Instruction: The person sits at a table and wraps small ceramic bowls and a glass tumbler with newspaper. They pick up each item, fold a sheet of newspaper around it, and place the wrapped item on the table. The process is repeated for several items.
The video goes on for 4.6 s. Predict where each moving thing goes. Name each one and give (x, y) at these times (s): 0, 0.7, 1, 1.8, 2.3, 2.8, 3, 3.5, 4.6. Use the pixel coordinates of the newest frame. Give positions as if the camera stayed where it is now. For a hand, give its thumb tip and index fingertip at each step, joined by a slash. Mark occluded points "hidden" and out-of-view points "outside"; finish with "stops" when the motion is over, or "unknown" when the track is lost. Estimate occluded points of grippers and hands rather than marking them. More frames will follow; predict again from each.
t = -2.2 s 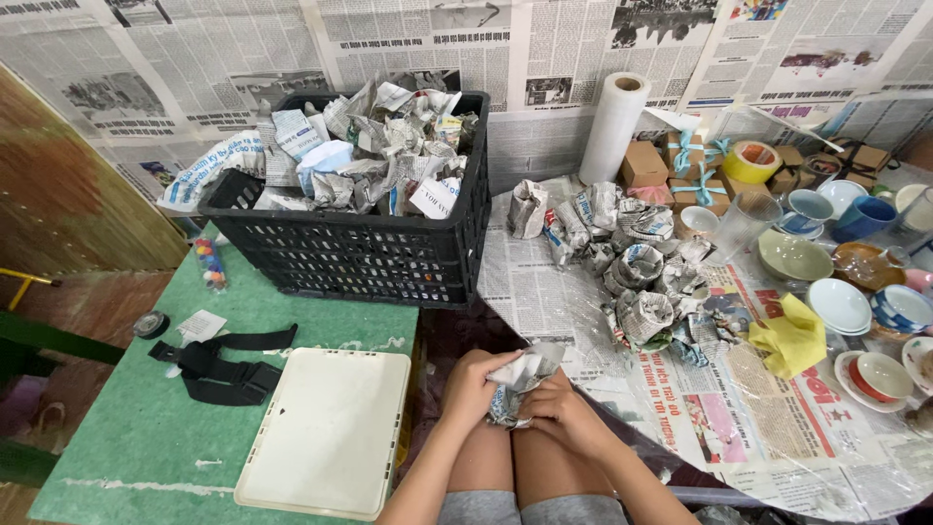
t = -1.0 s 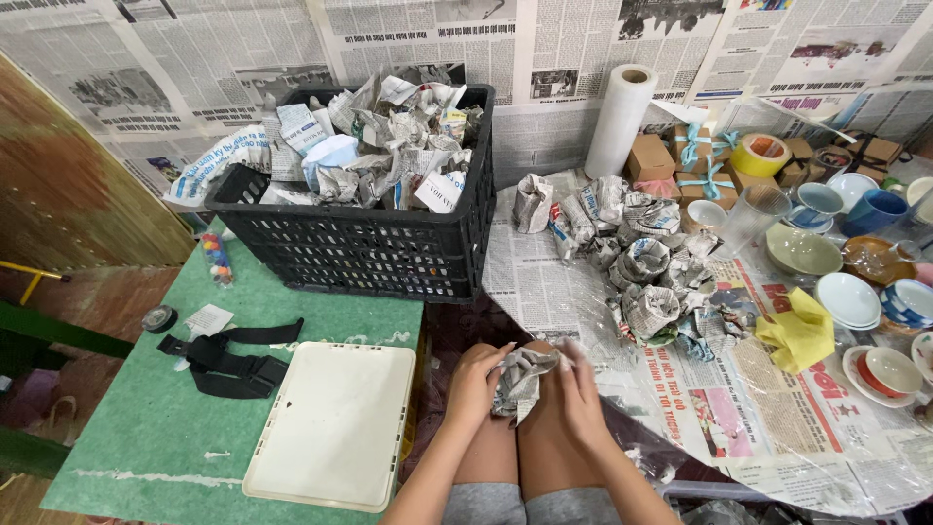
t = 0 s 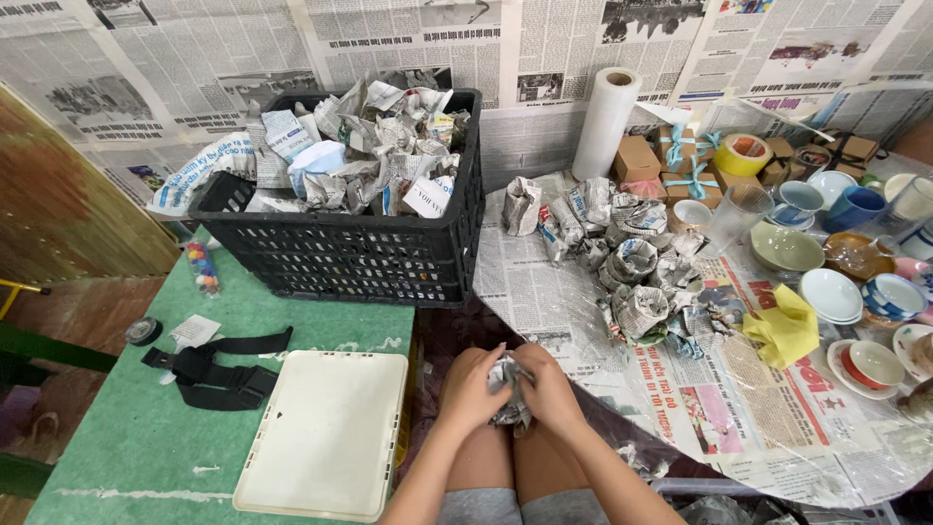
small bowl wrapped in newspaper: (507, 391) (498, 388) (495, 394) (495, 395) (492, 382) (498, 383) (502, 382) (507, 391) (548, 412)
left hand: (507, 386)/(500, 343) (490, 369)/(494, 352) (487, 375)/(489, 342) (486, 372)/(489, 350) (512, 439)/(497, 401) (501, 412)/(494, 401) (489, 385)/(485, 386) (476, 368)/(492, 367) (541, 387)/(540, 403)
right hand: (521, 378)/(513, 364) (513, 391)/(503, 350) (516, 389)/(500, 350) (510, 383)/(494, 357) (514, 380)/(497, 355) (515, 359)/(492, 354) (521, 355)/(495, 358) (519, 366)/(516, 366) (551, 397)/(556, 392)

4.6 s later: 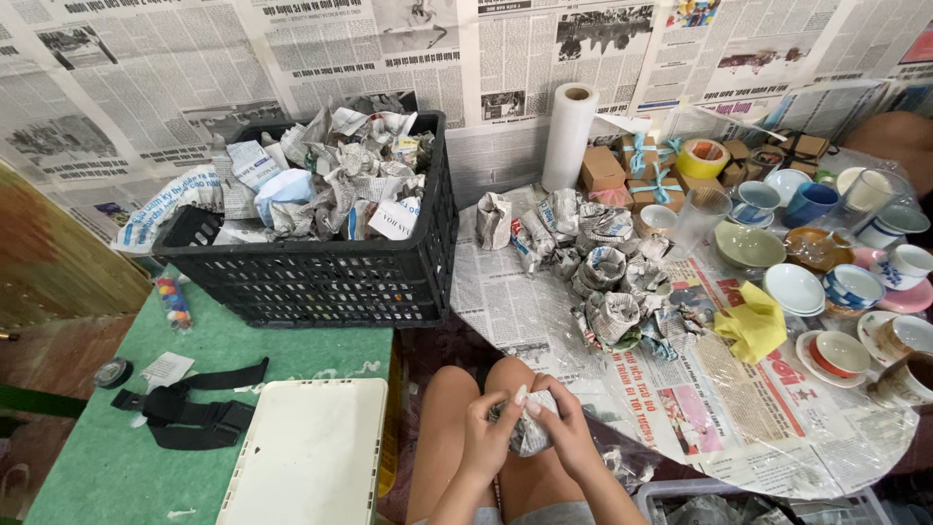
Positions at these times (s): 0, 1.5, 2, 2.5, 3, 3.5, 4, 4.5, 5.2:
small bowl wrapped in newspaper: (528, 421) (520, 401) (514, 397) (503, 393) (519, 405) (515, 412) (520, 413) (509, 412) (504, 413)
left hand: (520, 396)/(521, 413) (504, 376)/(500, 354) (505, 389)/(509, 360) (503, 378)/(501, 364) (514, 395)/(511, 361) (507, 395)/(510, 364) (508, 395)/(512, 371) (495, 398)/(499, 366) (489, 401)/(495, 365)
right hand: (530, 406)/(535, 400) (517, 392)/(536, 398) (504, 433)/(530, 428) (514, 419)/(514, 409) (524, 381)/(516, 368) (520, 402)/(500, 378) (523, 386)/(514, 371) (518, 404)/(501, 369) (506, 387)/(506, 381)

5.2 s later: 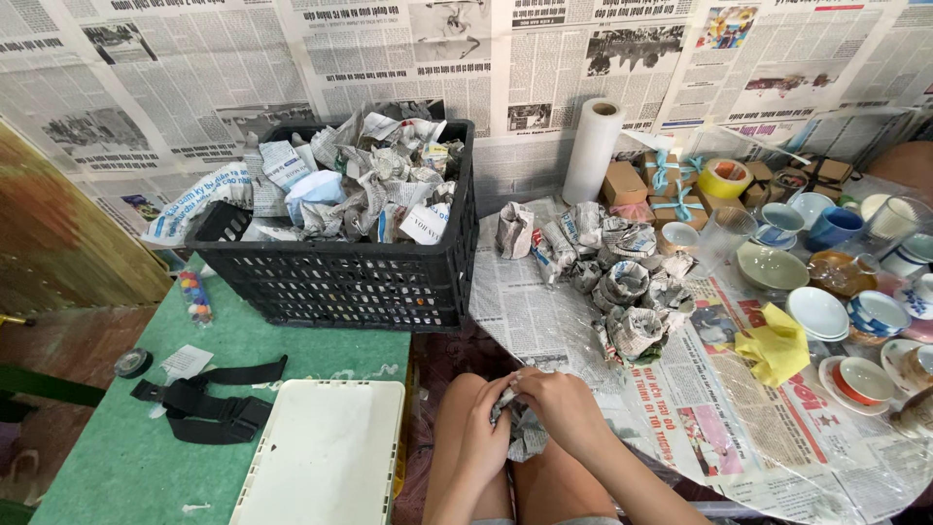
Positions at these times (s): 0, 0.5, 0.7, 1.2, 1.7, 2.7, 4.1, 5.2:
small bowl wrapped in newspaper: (520, 424) (523, 427) (526, 427) (533, 418) (518, 387) (524, 380) (527, 366) (529, 368)
left hand: (505, 412)/(512, 376) (509, 410)/(515, 377) (511, 409)/(519, 375) (527, 402)/(530, 373) (508, 371)/(509, 353) (500, 348)/(515, 348) (514, 355)/(519, 343) (512, 367)/(523, 347)
right hand: (522, 398)/(522, 392) (528, 404)/(516, 389) (533, 400)/(518, 389) (537, 388)/(532, 380) (530, 396)/(535, 365) (543, 358)/(539, 362) (529, 421)/(536, 381) (533, 414)/(526, 379)

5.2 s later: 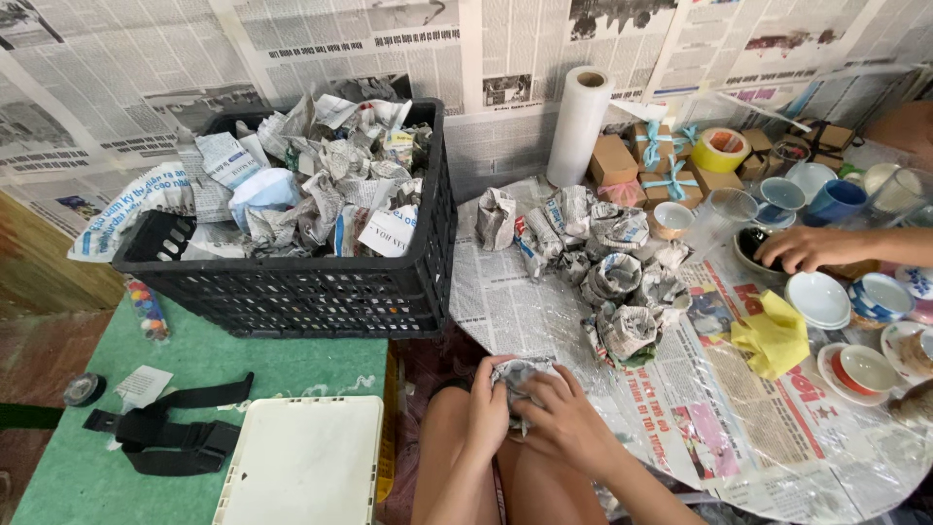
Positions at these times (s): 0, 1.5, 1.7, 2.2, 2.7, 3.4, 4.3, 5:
left hand: (501, 383)/(512, 360) (529, 409)/(525, 387) (537, 408)/(533, 378) (500, 364)/(510, 351) (502, 368)/(504, 362) (507, 371)/(503, 364) (501, 370)/(500, 350) (505, 376)/(509, 363)
right hand: (524, 441)/(515, 404) (508, 440)/(529, 362) (502, 431)/(531, 360) stops

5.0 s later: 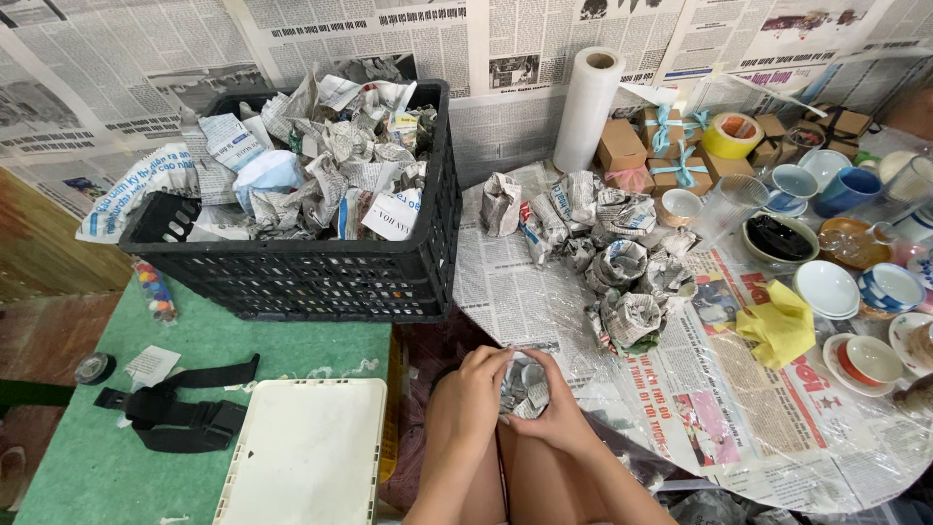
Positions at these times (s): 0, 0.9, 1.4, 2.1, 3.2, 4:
small bowl wrapped in newspaper: (523, 386) (521, 386) (525, 392) (522, 386) (524, 389) (682, 391)
left hand: (506, 366)/(510, 353) (507, 369)/(511, 348) (511, 367)/(511, 349) (505, 361)/(507, 349) (511, 374)/(513, 351) (579, 377)/(581, 358)
right hand: (509, 419)/(525, 350) (509, 419)/(519, 362) (509, 421)/(521, 363) (508, 418)/(538, 366) (509, 419)/(525, 377) (646, 390)/(720, 391)

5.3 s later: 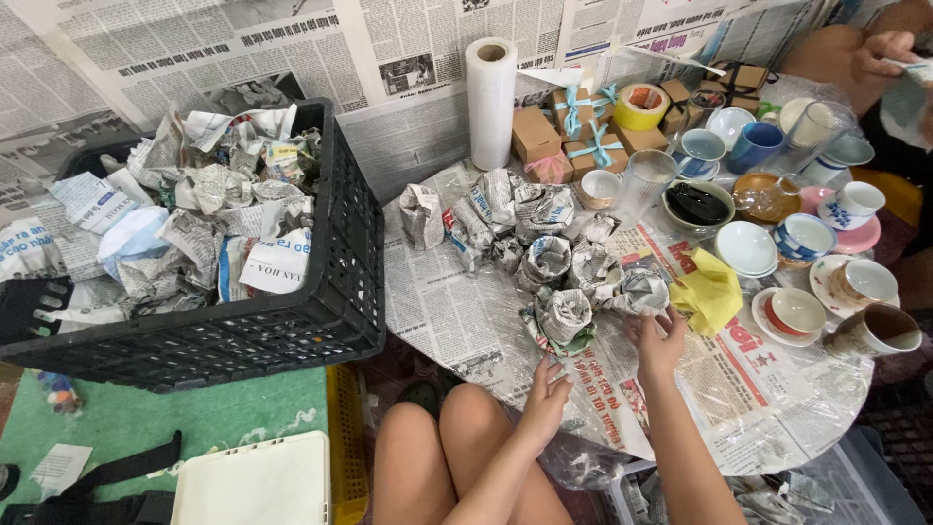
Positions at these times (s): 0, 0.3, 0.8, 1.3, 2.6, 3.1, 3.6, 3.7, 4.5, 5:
clear glass tumbler: (643, 184) (643, 184) (643, 184) (650, 184) (482, 282) (475, 290) (464, 296) (454, 293) stops
newspaper sheet with blue lettering: (274, 265) (274, 265) (274, 265) (274, 265) (274, 265) (274, 265) (274, 265) (274, 265) (208, 213) (180, 258)
left hand: (568, 377)/(547, 355) (575, 382)/(552, 359) (580, 382)/(568, 358) (593, 366)/(600, 352) (476, 340)/(462, 315) (469, 338)/(454, 317) (403, 359)/(391, 326) (361, 365)/(353, 336) (220, 258)/(213, 260) (102, 283)/(110, 256)
right hand: (647, 310)/(668, 305) (614, 320)/(672, 285) (623, 292)/(667, 266) (623, 213)/(657, 182) (472, 309)/(489, 299) (466, 317)/(478, 296) (440, 315)/(460, 279) (401, 313)/(418, 272) (253, 188)/(249, 179) (249, 205)/(237, 223)

